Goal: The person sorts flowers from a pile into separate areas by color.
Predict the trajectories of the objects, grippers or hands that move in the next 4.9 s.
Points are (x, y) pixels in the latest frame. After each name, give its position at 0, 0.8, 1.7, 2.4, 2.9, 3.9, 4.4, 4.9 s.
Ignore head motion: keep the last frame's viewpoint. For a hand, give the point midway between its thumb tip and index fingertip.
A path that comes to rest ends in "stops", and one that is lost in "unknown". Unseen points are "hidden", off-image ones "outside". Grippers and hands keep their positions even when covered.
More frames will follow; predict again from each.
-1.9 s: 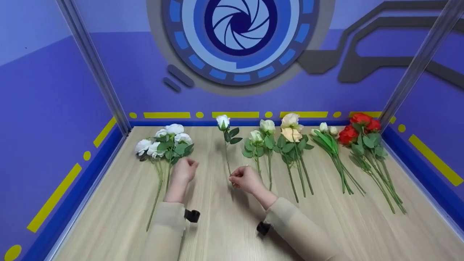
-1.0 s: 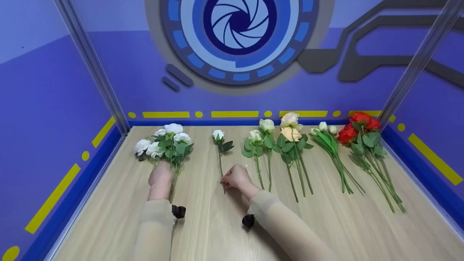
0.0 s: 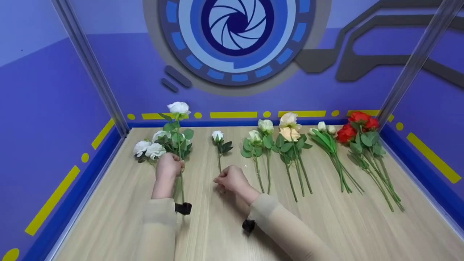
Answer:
large white rose stem: (179, 145) (208, 142) (227, 150) (228, 154) stops
leafy white flower spray: (178, 154) (178, 154) (178, 154) (177, 157) (178, 155) (190, 141) (205, 140) (218, 138)
left hand: (185, 165) (210, 161) (180, 182) (183, 183) (187, 178) (200, 165) (214, 163) (215, 162)
right hand: (219, 184) (213, 186) (230, 184) (231, 188) (231, 187) (213, 186) (211, 190) (222, 186)

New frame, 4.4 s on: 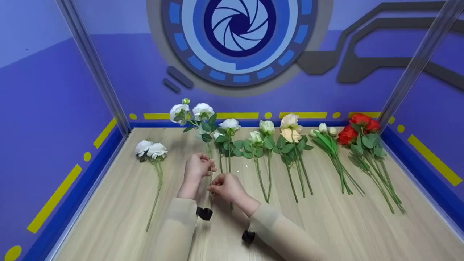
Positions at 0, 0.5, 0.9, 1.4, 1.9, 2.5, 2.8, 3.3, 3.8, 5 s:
leafy white flower spray: (207, 141) (220, 138) (229, 141) (229, 147) stops
white flower spray with bare stem: (159, 169) (159, 169) (159, 169) (159, 169) (158, 168) (157, 166) (159, 157) (173, 146) (195, 144) (218, 149)
left hand: (215, 163) (217, 162) (180, 172) (165, 186) (163, 187) (164, 182) (164, 172) (179, 158) (201, 156) (221, 158)
right hand: (212, 191) (223, 187) (232, 184) (232, 187) (232, 191) (234, 189) (234, 185) (220, 187) (208, 189) (222, 189)

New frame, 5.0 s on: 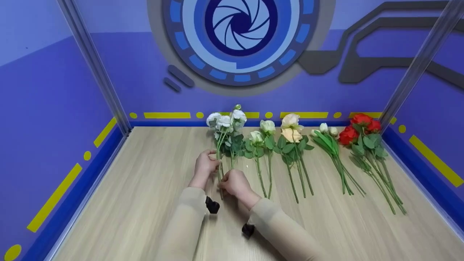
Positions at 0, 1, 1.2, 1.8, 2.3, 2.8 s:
white flower spray with bare stem: (219, 149) (221, 150) (222, 151) (232, 153) (225, 153) (227, 154)
left hand: (221, 158) (223, 159) (224, 158) (230, 162) (228, 167) (229, 167)
right hand: (223, 188) (225, 185) (225, 184) (226, 184) (230, 174) (232, 173)

